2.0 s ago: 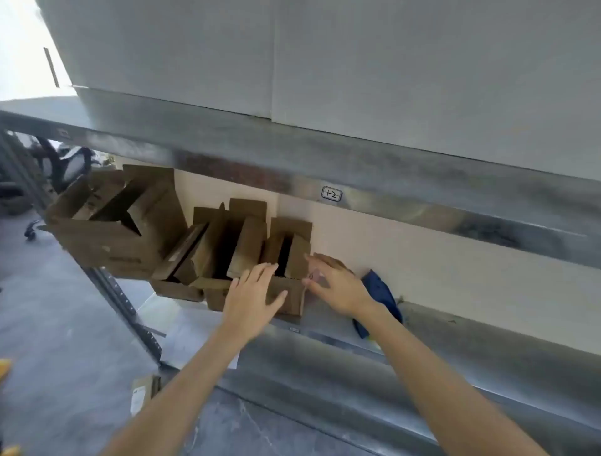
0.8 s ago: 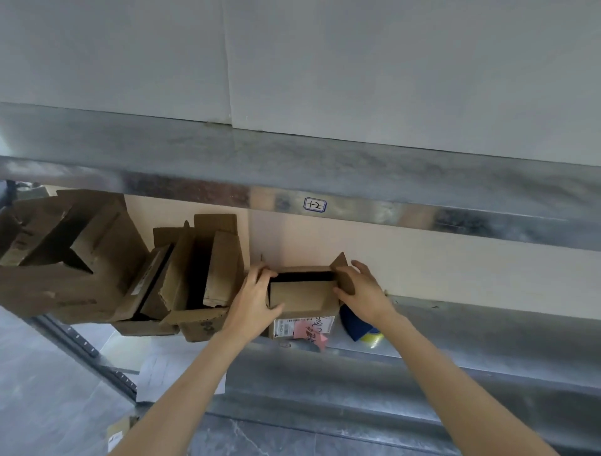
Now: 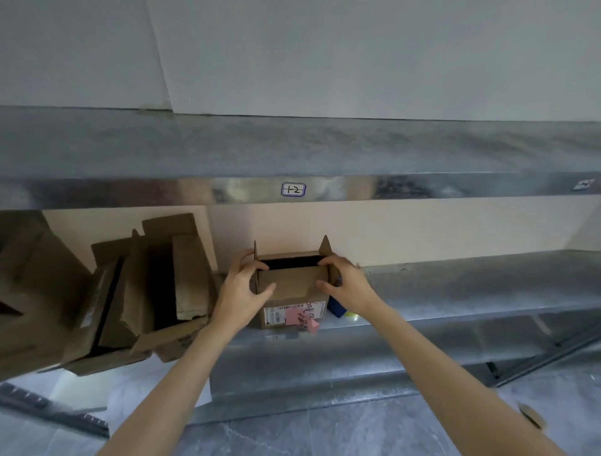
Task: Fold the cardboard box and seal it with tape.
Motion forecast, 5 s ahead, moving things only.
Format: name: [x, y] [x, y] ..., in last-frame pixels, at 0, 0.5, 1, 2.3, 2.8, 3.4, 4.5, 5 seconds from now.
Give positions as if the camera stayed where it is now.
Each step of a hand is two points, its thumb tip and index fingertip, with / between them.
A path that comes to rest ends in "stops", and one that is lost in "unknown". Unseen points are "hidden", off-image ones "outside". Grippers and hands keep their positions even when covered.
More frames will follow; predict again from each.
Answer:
blue tape dispenser: [340, 307] [340, 307] [340, 307] [340, 307] [340, 307] [340, 307] [338, 277] [344, 275]
left hand: [273, 285]/[267, 271] [277, 274]/[265, 279] [278, 284]/[270, 268] [280, 290]/[278, 273] [274, 288]/[253, 267] [285, 288]/[274, 269] [296, 290]/[285, 269] [296, 290]/[284, 269]
right hand: [318, 281]/[319, 263] [314, 282]/[320, 277] [319, 265]/[313, 259] [308, 274]/[306, 260] [309, 288]/[321, 250] [308, 281]/[310, 264] [339, 265]/[338, 252] [338, 300]/[338, 264]

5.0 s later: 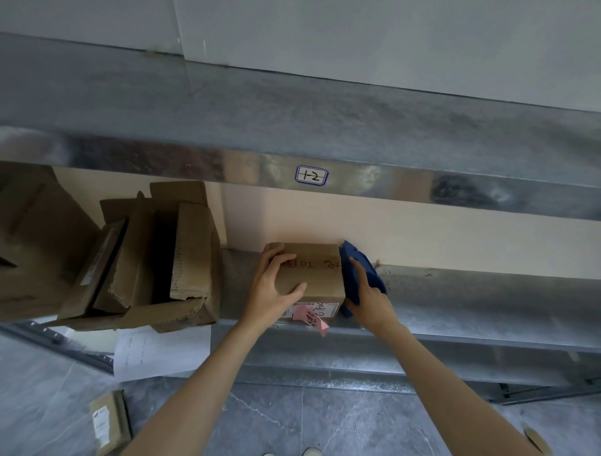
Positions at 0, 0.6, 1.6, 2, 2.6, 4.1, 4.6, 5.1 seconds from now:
small cardboard box with pink label: [309, 280] [311, 280] [310, 279] [310, 279] [312, 279] [316, 294] [310, 296] [310, 296]
blue tape dispenser: [361, 276] [364, 276] [363, 279] [366, 280] [366, 284] [331, 267] [334, 271] [338, 289]
left hand: [304, 283]/[295, 258] [306, 283]/[295, 258] [305, 282]/[295, 258] [305, 282]/[295, 258] [305, 283]/[296, 259] [316, 291]/[294, 258] [292, 275]/[281, 247] [293, 253]/[307, 241]
right hand: [349, 299]/[356, 260] [352, 297]/[353, 248] [354, 301]/[341, 257] [355, 297]/[347, 266] [355, 297]/[350, 269] [325, 268]/[317, 237] [320, 269]/[319, 238] [333, 288]/[318, 254]

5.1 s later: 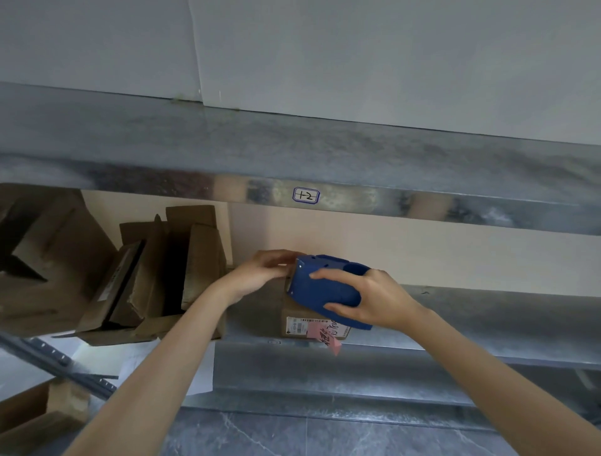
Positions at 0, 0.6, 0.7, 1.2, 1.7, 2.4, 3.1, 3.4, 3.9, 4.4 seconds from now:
blue tape dispenser: [329, 290] [332, 291] [334, 285] [330, 281] [331, 285] [328, 300] [350, 285] [373, 289] [404, 286] [394, 280]
left hand: [293, 268]/[306, 257] [293, 274]/[305, 264] [293, 278]/[302, 263] [308, 283]/[308, 265] [300, 283]/[306, 270] [290, 276]/[303, 271] [274, 242]/[278, 235] [272, 244]/[277, 237] [279, 256]/[281, 248] [271, 257]/[271, 250]
right hand: [329, 298]/[315, 268] [329, 296]/[320, 265] [333, 286]/[330, 254] [330, 279]/[329, 250] [331, 284]/[329, 255] [324, 311]/[314, 273] [349, 295]/[336, 260] [371, 299]/[358, 264] [405, 294]/[388, 262] [393, 288]/[377, 256]

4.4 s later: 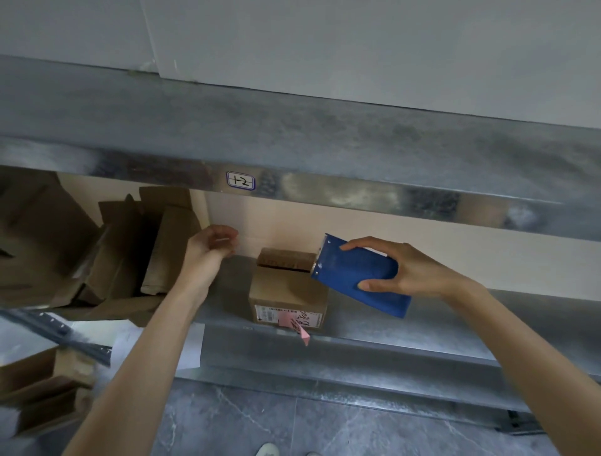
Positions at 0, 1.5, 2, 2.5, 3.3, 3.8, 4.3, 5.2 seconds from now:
blue tape dispenser: [360, 275] [351, 278] [352, 277] [351, 278] [350, 278] [357, 278] [394, 277] [368, 288]
left hand: [238, 243]/[236, 236] [255, 266]/[247, 248] [248, 273]/[244, 260] [256, 277]/[252, 269] [292, 272]/[290, 252] stops
right hand: [359, 283]/[344, 248] [343, 275]/[332, 257] [344, 275]/[332, 256] [343, 278]/[332, 257] [344, 279]/[331, 256] [352, 277]/[336, 257] [388, 280]/[368, 257] [350, 292]/[338, 269]

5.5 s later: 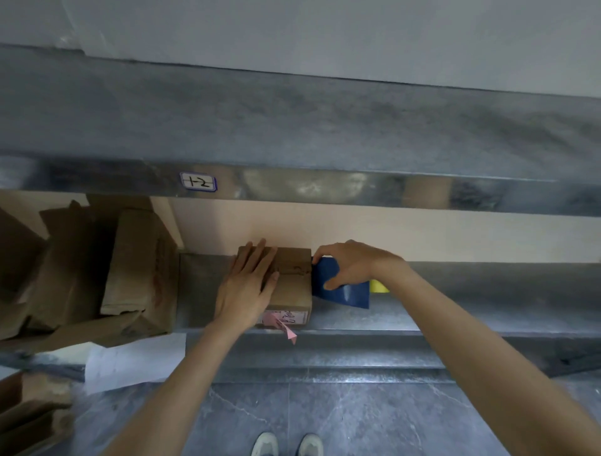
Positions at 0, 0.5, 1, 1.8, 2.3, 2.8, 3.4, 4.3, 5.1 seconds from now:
small cardboard box with pink label: [279, 285] [276, 285] [275, 285] [276, 285] [263, 282] [264, 282] [258, 279] [261, 283] [254, 279]
blue tape dispenser: [344, 282] [337, 282] [335, 280] [327, 285] [341, 278] stops
left hand: [275, 270]/[271, 250] [275, 270]/[271, 249] [275, 270]/[269, 249] [277, 277]/[270, 248] [268, 276]/[259, 251] [265, 278]/[255, 245] [264, 283]/[253, 249] [268, 285]/[248, 247] [243, 289]/[227, 258]
right hand: [323, 287]/[313, 263] [333, 295]/[331, 256] [328, 292]/[329, 257] [320, 263]/[323, 240] [278, 264]/[282, 241] [276, 262]/[285, 236] [266, 283]/[259, 256] [274, 268]/[280, 242] [286, 279]/[291, 255]

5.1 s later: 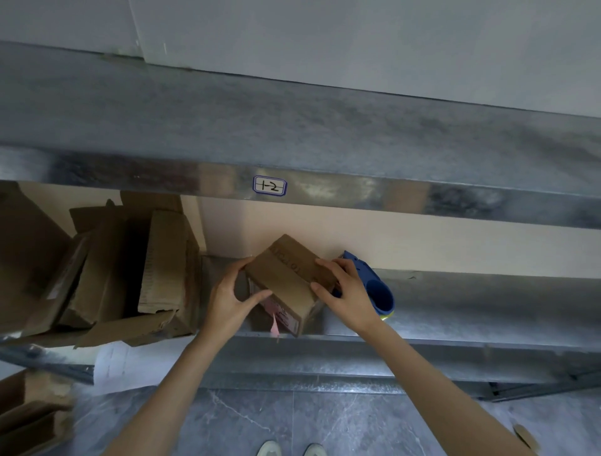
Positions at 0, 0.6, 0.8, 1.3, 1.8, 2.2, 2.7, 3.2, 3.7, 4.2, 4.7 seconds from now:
small cardboard box with pink label: [290, 282] [290, 283] [295, 284] [301, 292] stops
blue tape dispenser: [373, 287] [373, 287] [349, 292] [360, 288] [362, 290] [367, 293] [369, 277] [330, 326] [342, 340] [345, 355] [344, 356]
left hand: [271, 292]/[255, 261] [278, 285]/[259, 255] [272, 277]/[255, 251] [278, 285]/[256, 260] [284, 292]/[259, 266] [283, 297]/[258, 268] [282, 301]/[272, 270] [271, 295]/[290, 273] [281, 313]/[293, 299] [277, 321]/[290, 305] [274, 319]/[288, 300]
right hand: [313, 283]/[317, 260] [314, 282]/[310, 261] [337, 274]/[333, 258] [348, 302]/[350, 263] [352, 298]/[348, 258] [358, 299]/[349, 269] [353, 279]/[350, 251] [326, 327]/[306, 302] [335, 341]/[316, 313] [339, 354]/[317, 325] [333, 363]/[313, 326]

